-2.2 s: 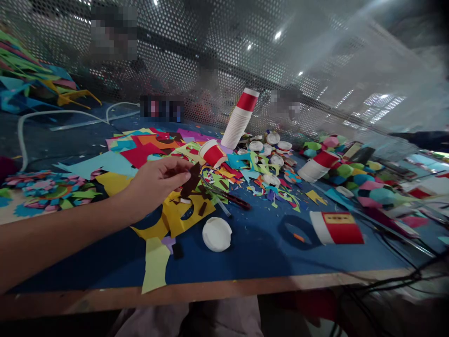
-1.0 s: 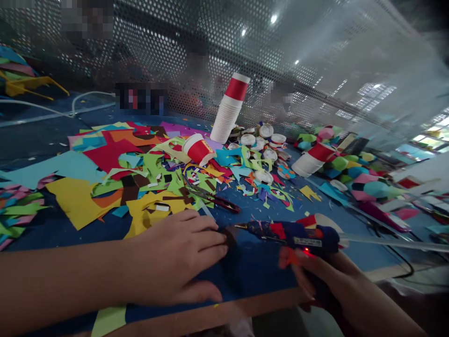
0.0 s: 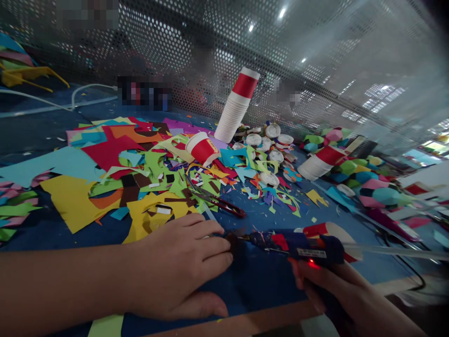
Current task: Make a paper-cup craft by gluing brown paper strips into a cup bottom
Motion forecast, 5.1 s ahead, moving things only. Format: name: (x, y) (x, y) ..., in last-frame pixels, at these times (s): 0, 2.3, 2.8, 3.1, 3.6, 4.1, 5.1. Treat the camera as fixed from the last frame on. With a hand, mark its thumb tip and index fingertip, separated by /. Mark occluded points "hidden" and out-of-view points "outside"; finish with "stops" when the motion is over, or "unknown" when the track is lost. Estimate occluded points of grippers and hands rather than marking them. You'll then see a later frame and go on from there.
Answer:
blue hot glue gun: (305, 249) hidden hidden (358, 261) stops
brown paper cutout: (236, 247) (236, 242) (236, 240) (237, 235) (232, 238) stops
left hand: (234, 314)/(233, 264) (225, 300)/(234, 263) (229, 307)/(232, 256) (224, 298)/(233, 243) (182, 189)/(185, 187) (192, 205)/(190, 203) (232, 216)/(231, 207)

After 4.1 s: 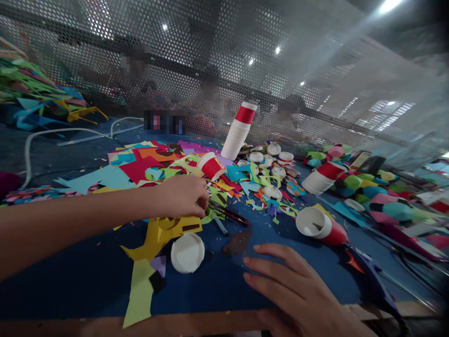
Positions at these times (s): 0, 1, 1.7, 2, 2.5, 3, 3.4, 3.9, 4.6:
small brown paper strip: hidden (239, 216) (245, 234) (245, 237) (244, 236) (244, 236) (244, 236) (243, 236) (246, 232)
left hand: (203, 213)/(202, 212) (237, 221)/(235, 213) (227, 226)/(235, 236) (231, 229)/(243, 236) (228, 231)/(237, 243) (228, 233)/(238, 243) (230, 233)/(237, 243) stops
right hand: (257, 300)/(243, 282) (242, 225)/(242, 222) (252, 239)/(252, 242) (248, 239)/(248, 242) (248, 238)/(249, 240) (249, 237)/(248, 242) (250, 238)/(242, 242) (249, 238)/(240, 242) (264, 239)/(250, 234)

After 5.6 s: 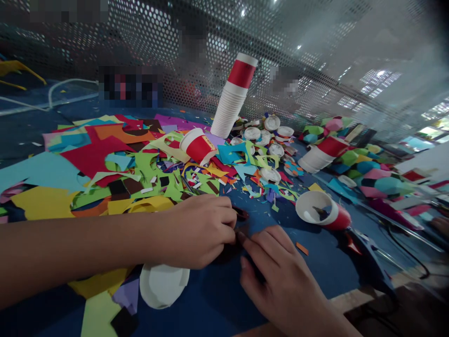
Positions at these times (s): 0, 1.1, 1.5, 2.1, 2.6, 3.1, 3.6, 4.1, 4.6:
brown paper cutout: (232, 247) (233, 247) (232, 248) (236, 244) (218, 242) (168, 271) (151, 267) (154, 268) (158, 265)
white paper cup bottom: (164, 283) (164, 283) (164, 283) (164, 283) (164, 283) (149, 295) (156, 281) (160, 279) (162, 279)
left hand: (225, 239)/(227, 247) (225, 240)/(228, 247) (223, 241)/(228, 246) (203, 211)/(219, 225) (117, 221)/(143, 228) (142, 320)/(177, 206) (149, 300)/(183, 214) (153, 305)/(185, 217) (153, 302)/(184, 212)
right hand: (247, 250)/(236, 250) (250, 252)/(236, 246) (247, 249)/(237, 254) (232, 267)/(231, 240) (223, 227)/(220, 234) (167, 250)/(163, 256) outside/(148, 306) (178, 336)/(151, 297) (203, 327)/(160, 295)

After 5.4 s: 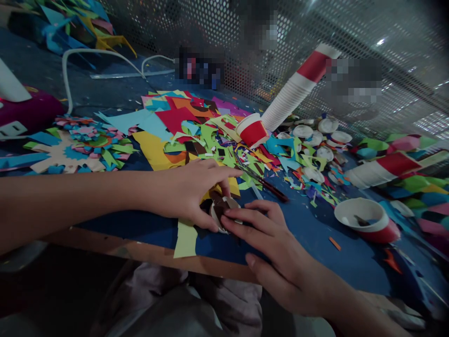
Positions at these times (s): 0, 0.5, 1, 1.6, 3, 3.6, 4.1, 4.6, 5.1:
brown paper cutout: (220, 207) (221, 207) (220, 207) (221, 209) (221, 209) (240, 191) (241, 187) (239, 187) (231, 198)
white paper cup bottom: (224, 215) (225, 215) (225, 216) (224, 216) (225, 215) (253, 212) (250, 209) (247, 209) (247, 223)
left hand: (216, 226)/(244, 178) (216, 226)/(243, 178) (217, 228)/(244, 178) (218, 231)/(242, 177) (219, 233)/(242, 180) (244, 231)/(257, 172) (239, 215)/(259, 183) (235, 215)/(256, 190) (233, 218)/(251, 205)
right hand: (251, 250)/(220, 221) (255, 255)/(222, 224) (255, 255)/(222, 225) (256, 252)/(221, 225) (228, 249)/(220, 226) (279, 210)/(268, 213) (273, 210)/(263, 207) (267, 215)/(258, 208) (274, 231)/(266, 232)

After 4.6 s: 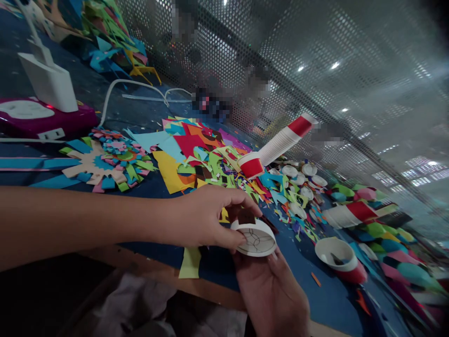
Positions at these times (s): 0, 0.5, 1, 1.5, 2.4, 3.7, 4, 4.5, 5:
brown paper cutout: (246, 217) (238, 226) (241, 265) (255, 272) (243, 266) (233, 256) (243, 247) (287, 251) (290, 265)
white paper cup bottom: (253, 238) (253, 250) (244, 280) (254, 275) (240, 274) (237, 258) (238, 255) stops
small brown paper strip: hidden hidden hidden hidden hidden (285, 258) (284, 274) (298, 259) (303, 264)
left hand: (243, 242)/(260, 222) (240, 244)/(256, 234) (242, 252)/(253, 259) (240, 269)/(238, 275) (236, 267)/(244, 270) (227, 261)/(245, 248) (242, 243)/(249, 233) (288, 253)/(290, 231) (296, 265)/(304, 246)
right hand: (268, 245)/(261, 238) (273, 260)/(268, 260) (264, 296)/(251, 291) outside/(348, 322) (265, 210)/(260, 206) (284, 255)/(281, 259) (284, 271)/(284, 276) (294, 261)/(302, 266) (295, 267)/(315, 273)

